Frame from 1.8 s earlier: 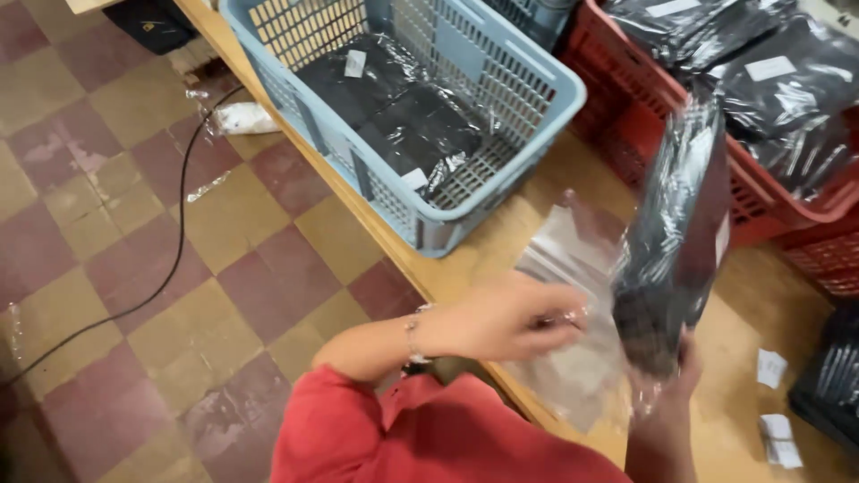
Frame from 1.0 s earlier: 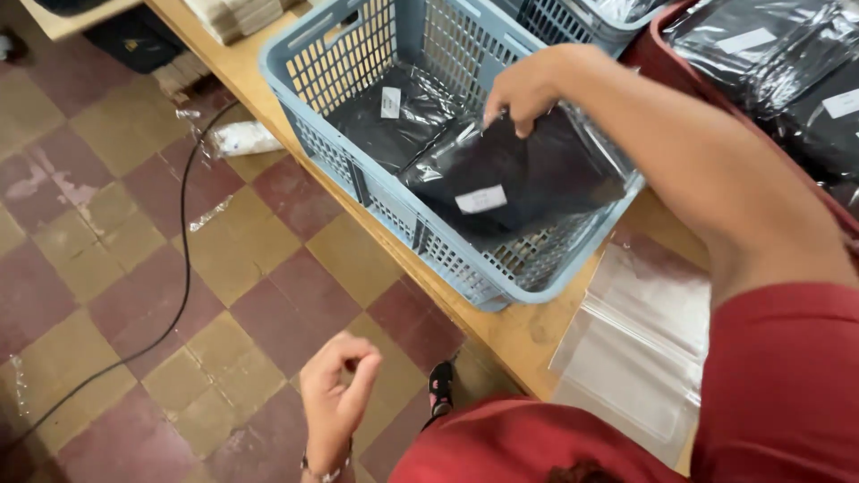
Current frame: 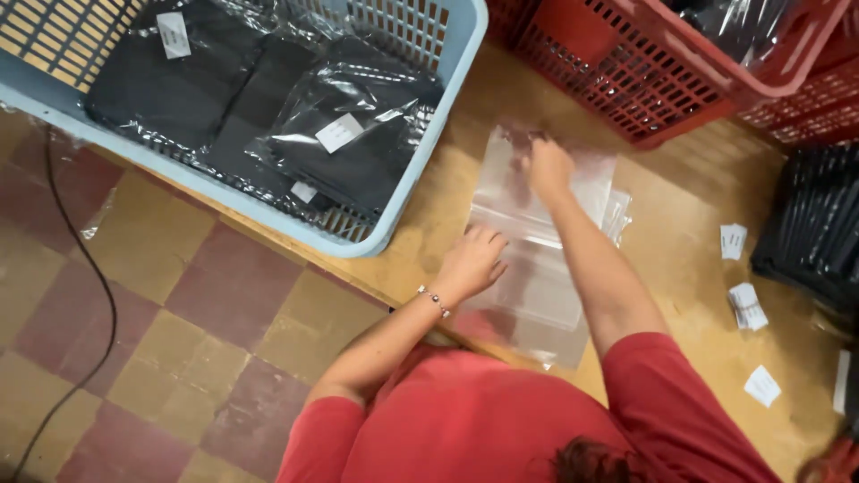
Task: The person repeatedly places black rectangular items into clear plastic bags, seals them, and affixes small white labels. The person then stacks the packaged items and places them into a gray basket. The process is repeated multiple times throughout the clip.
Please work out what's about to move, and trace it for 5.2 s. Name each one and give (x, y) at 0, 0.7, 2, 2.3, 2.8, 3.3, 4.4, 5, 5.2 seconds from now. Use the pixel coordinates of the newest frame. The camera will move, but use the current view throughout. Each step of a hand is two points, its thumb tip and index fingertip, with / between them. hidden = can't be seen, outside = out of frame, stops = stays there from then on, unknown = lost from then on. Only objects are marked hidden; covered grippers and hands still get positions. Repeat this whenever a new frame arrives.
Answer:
clear plastic bag: (537, 241) (534, 234) (528, 235) (527, 230) (528, 233) (516, 231) (528, 253) stops
stack of clear plastic bags: (534, 241) (532, 228) (527, 236) (526, 231) (520, 227) (515, 216) (519, 225) stops
left hand: (503, 266)/(503, 246) (504, 178)/(497, 150) (506, 144)/(494, 141) (511, 141)/(503, 131) (495, 142)/(487, 128) (525, 278)/(531, 235) outside/(850, 272) outside outside
right hand: (519, 156)/(530, 135) (519, 152)/(521, 141) (516, 144)/(509, 141) (517, 145)/(511, 144) (531, 151)/(527, 144) (576, 239)/(588, 217) outside outside unknown

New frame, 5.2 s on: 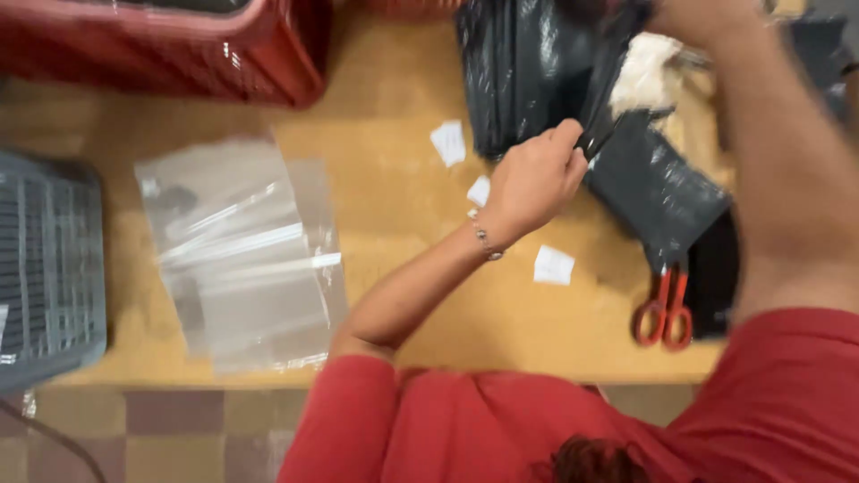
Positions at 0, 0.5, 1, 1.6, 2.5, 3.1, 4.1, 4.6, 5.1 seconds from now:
folded black plastic bundle: (611, 74) (470, 305) (450, 303) (449, 306) (449, 306) (449, 306) hidden hidden hidden
folded black plastic bundle: (553, 60) (553, 60) (553, 60) (557, 79) (560, 87) (505, 254) (407, 316) (413, 293) (413, 293)
folded black plastic bundle: (658, 188) (658, 188) (658, 188) (658, 188) (658, 188) (658, 188) (658, 188) (633, 186) (636, 188)
left hand: (572, 158)/(568, 153) (409, 375)/(407, 374) (406, 357)/(398, 357) (533, 77)/(512, 71) (526, 122)/(511, 136) (471, 347)/(473, 346) (399, 361)/(390, 347) (492, 318)/(485, 302) (623, 197)/(606, 193)

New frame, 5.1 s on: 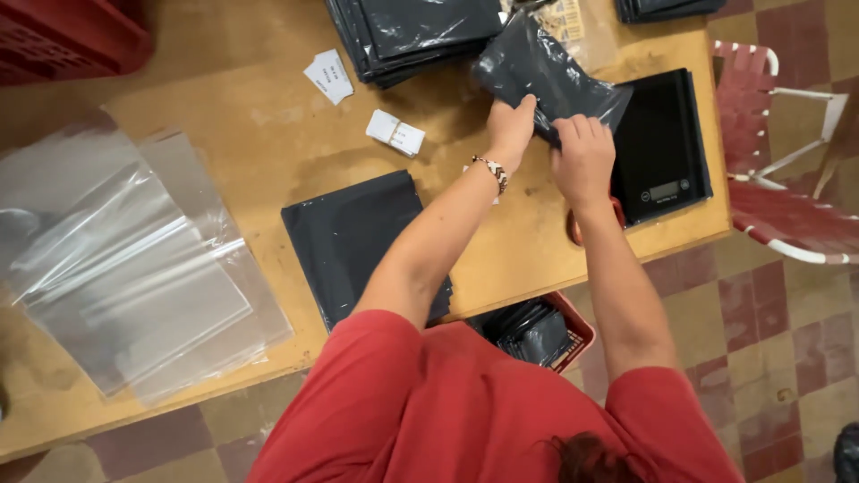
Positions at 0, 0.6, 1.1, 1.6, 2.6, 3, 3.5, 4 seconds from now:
folded black plastic bundle: (550, 81) (408, 250) (375, 260) (375, 258) (385, 262) stops
banded stack of white labels: (395, 133) (395, 133) (395, 133) (395, 133) (388, 123) (389, 126) (368, 145) (403, 131)
left hand: (539, 93)/(522, 95) (369, 247)/(332, 213) (359, 268)/(320, 234) (379, 236)/(361, 206) (326, 64)/(318, 50) (328, 84)/(328, 76) (351, 152)/(349, 155) (335, 297)/(306, 284)
right hand: (557, 146)/(558, 126) (460, 256)/(472, 230) (428, 264)/(444, 230) (402, 235)/(405, 219) (391, 142)/(383, 117) (388, 143)/(384, 117) (364, 156)/(371, 151) (417, 221)/(448, 203)

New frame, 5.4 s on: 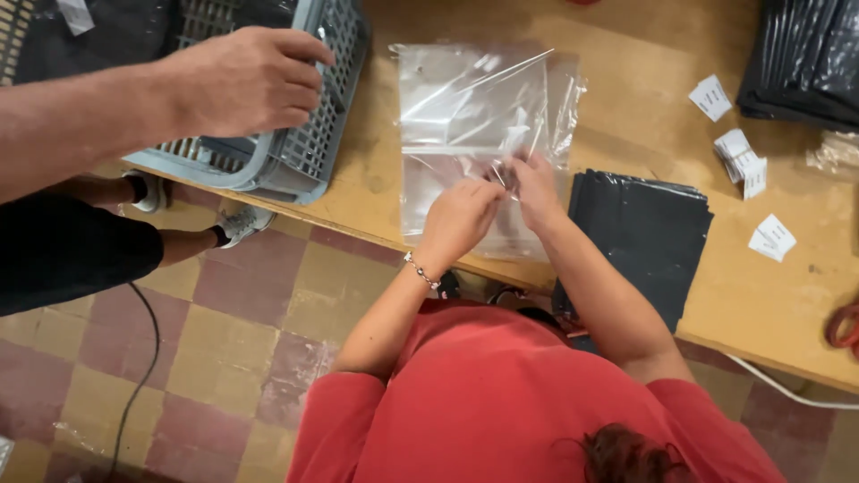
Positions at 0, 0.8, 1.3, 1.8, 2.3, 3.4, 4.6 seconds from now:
clear plastic bag: (503, 154) (496, 151) (585, 171) (613, 232) (645, 202) (808, 147) (658, 161)
left hand: (493, 199)/(500, 192) (462, 102)/(472, 103) (561, 181)/(557, 187) (612, 162)/(607, 159) (674, 118)/(689, 19) (830, 167)/(794, 154) (600, 152)/(601, 156)
right hand: (507, 162)/(507, 162) (539, 132)/(550, 74) (615, 164)/(546, 96) (628, 169)/(568, 160) (733, 145)/(752, 148) outside (757, 170)/(765, 163)

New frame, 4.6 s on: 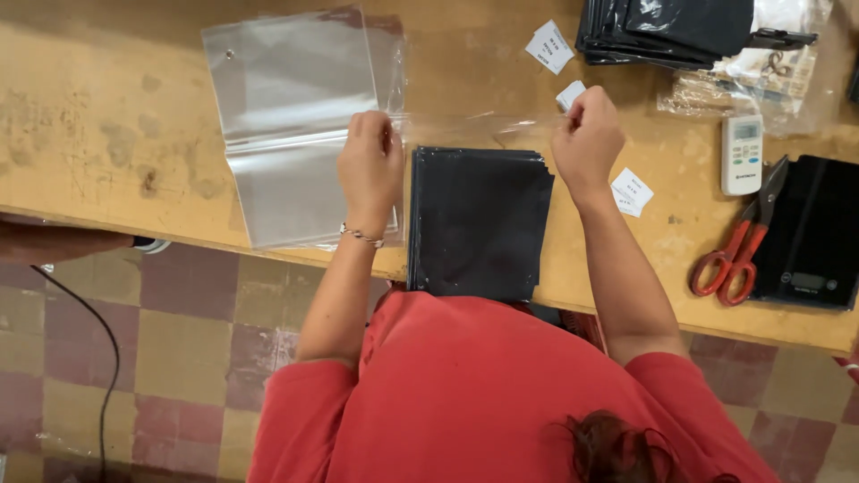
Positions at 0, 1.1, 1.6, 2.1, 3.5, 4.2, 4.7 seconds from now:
folded black plastic bundle: (479, 223) (479, 223) (475, 230) (476, 226) (472, 222) (510, 193) (440, 175)
clear plastic bag: (472, 130) (466, 103) (460, 113) (477, 122) (474, 183) (507, 125) (443, 189)
small white label: hidden (555, 24) (555, 24) (555, 24) (555, 24) (555, 24) (521, 120)
left hand: (390, 132)/(387, 138) (402, 144)/(405, 140) (419, 154)/(416, 159) (411, 152)/(412, 158) (402, 249)/(403, 245) (344, 33)/(322, 106) (411, 274)/(408, 271)
right hand: (578, 127)/(578, 120) (524, 144)/(533, 141) (509, 165)/(521, 155) (553, 163)/(548, 171) (536, 251)/(538, 243) (691, 125)/(679, 131) (538, 146)/(539, 132)

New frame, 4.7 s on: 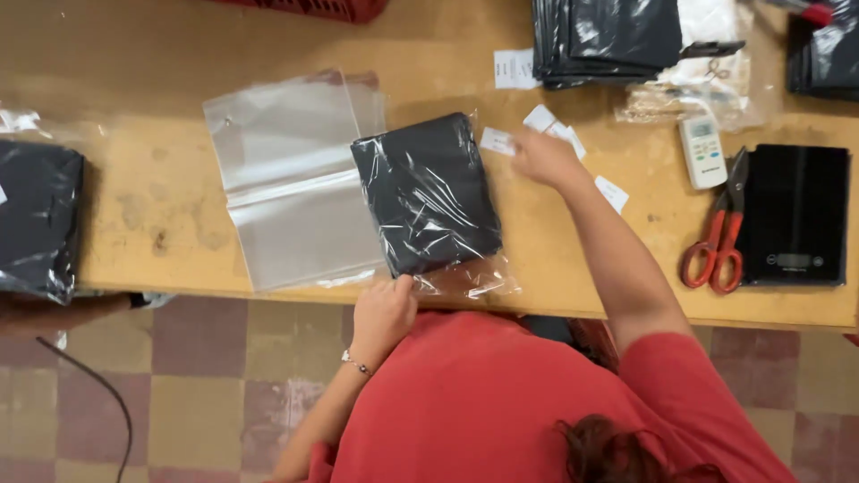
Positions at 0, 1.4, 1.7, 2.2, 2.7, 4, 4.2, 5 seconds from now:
folded black plastic bundle: (427, 195) (418, 201) (399, 213) (425, 213) (452, 216) (111, 240) (146, 215) (149, 204)
clear plastic bag: (432, 208) (421, 214) (417, 218) (431, 224) (452, 235) (114, 214) (149, 194) (153, 188)
stack of clear plastic bags: (295, 185) (295, 185) (295, 185) (295, 185) (295, 185) (295, 185) (295, 185) (332, 173)
small white label: (498, 141) (511, 275) (459, 248) (437, 180) (460, 193) (144, 259) (154, 230) (138, 228)
left hand: (410, 292)/(408, 289) (453, 288)/(438, 289) (459, 293)/(456, 279) (433, 305)/(439, 300) (405, 281)/(405, 276) (143, 362)/(145, 357) (203, 314)/(192, 305) (340, 223)/(315, 212)
right hand: (516, 162)/(515, 149) (508, 268)/(504, 255) (440, 282)/(444, 235) (462, 255)/(475, 234) (514, 316)/(518, 324) (153, 187)/(178, 168) (181, 164)/(202, 149) (387, 211)/(407, 189)

